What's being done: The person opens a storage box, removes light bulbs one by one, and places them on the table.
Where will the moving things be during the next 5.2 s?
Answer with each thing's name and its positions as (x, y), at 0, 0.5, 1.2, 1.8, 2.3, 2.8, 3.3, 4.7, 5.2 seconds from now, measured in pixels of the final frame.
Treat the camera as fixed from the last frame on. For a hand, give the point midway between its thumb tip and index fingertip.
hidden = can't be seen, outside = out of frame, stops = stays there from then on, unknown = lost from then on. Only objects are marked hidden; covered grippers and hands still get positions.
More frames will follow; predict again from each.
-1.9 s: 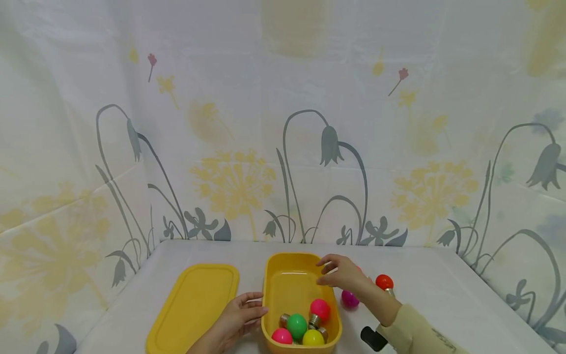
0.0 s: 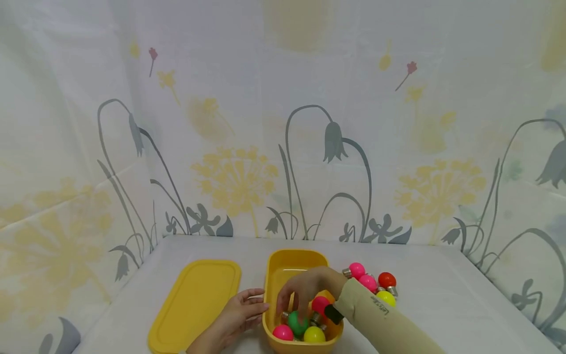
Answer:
green light bulb: (297, 323) (298, 323) (293, 308) (295, 290) (305, 289) (315, 289) (333, 288) (371, 288) (387, 286)
right hand: (293, 316) (296, 318) (293, 302) (296, 285) (307, 284) (317, 284) (333, 283) (373, 282) (389, 281)

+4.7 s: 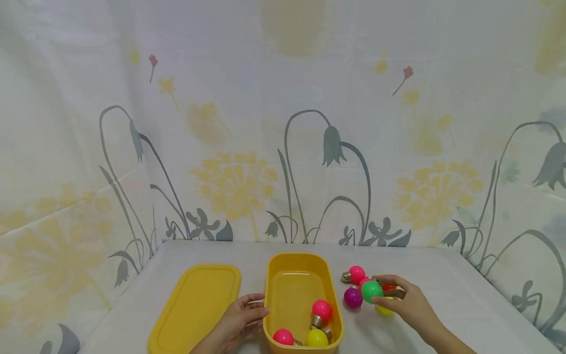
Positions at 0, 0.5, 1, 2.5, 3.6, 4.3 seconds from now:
green light bulb: (371, 291) (387, 289) (403, 293) (403, 302) stops
right hand: (373, 285) (389, 284) (405, 285) (408, 297) (402, 281) (380, 273)

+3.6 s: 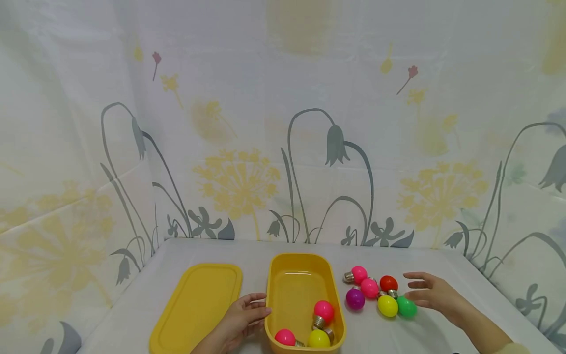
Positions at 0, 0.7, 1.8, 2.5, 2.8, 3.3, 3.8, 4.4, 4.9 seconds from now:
pink light bulb: (323, 314) (323, 314) (323, 314) (323, 314) (323, 314) (323, 314) (323, 314) (323, 314) (281, 317)
right hand: (405, 283) (383, 274) (350, 265) (332, 256) (321, 258) (305, 281) (290, 273) (286, 309) (284, 312)

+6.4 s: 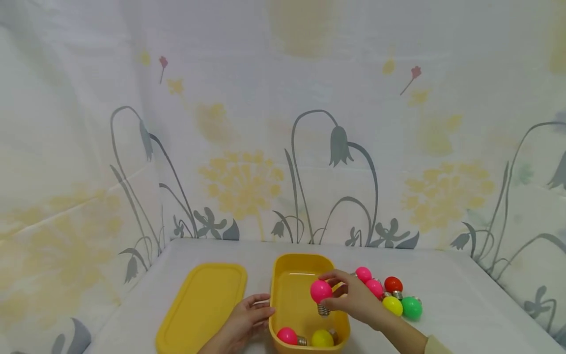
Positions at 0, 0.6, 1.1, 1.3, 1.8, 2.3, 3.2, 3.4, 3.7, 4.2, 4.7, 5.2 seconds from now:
pink light bulb: (321, 294) (356, 295) (378, 299) (380, 306) (382, 313) (359, 321) stops
right hand: (320, 290) (354, 289) (375, 295) (379, 300) (379, 306) (380, 304) (361, 284) (355, 281) (342, 276) (321, 273) (301, 271) (287, 282)

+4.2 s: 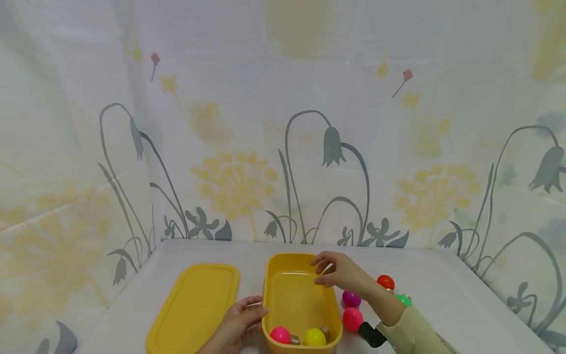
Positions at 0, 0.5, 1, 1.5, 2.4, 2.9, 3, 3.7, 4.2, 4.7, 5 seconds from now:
pink light bulb: (282, 336) (282, 336) (282, 336) (282, 336) (282, 336) (285, 333) (285, 332) (285, 303) (300, 291) (316, 284) (324, 283)
right hand: (314, 272) (295, 271) (281, 282) (277, 304) (284, 332) (286, 327) (286, 326) (288, 298) (301, 285) (316, 279) (323, 277)

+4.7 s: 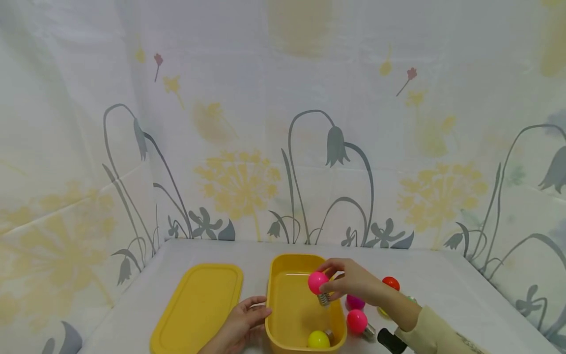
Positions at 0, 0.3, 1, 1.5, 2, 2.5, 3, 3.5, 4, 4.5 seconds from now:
pink light bulb: (319, 285) (327, 285) (350, 286) (363, 291) (374, 307) (379, 318) stops
right hand: (319, 281) (327, 279) (349, 280) (363, 287) (375, 301) (379, 312) (379, 313) (379, 303) (362, 292) (344, 288)

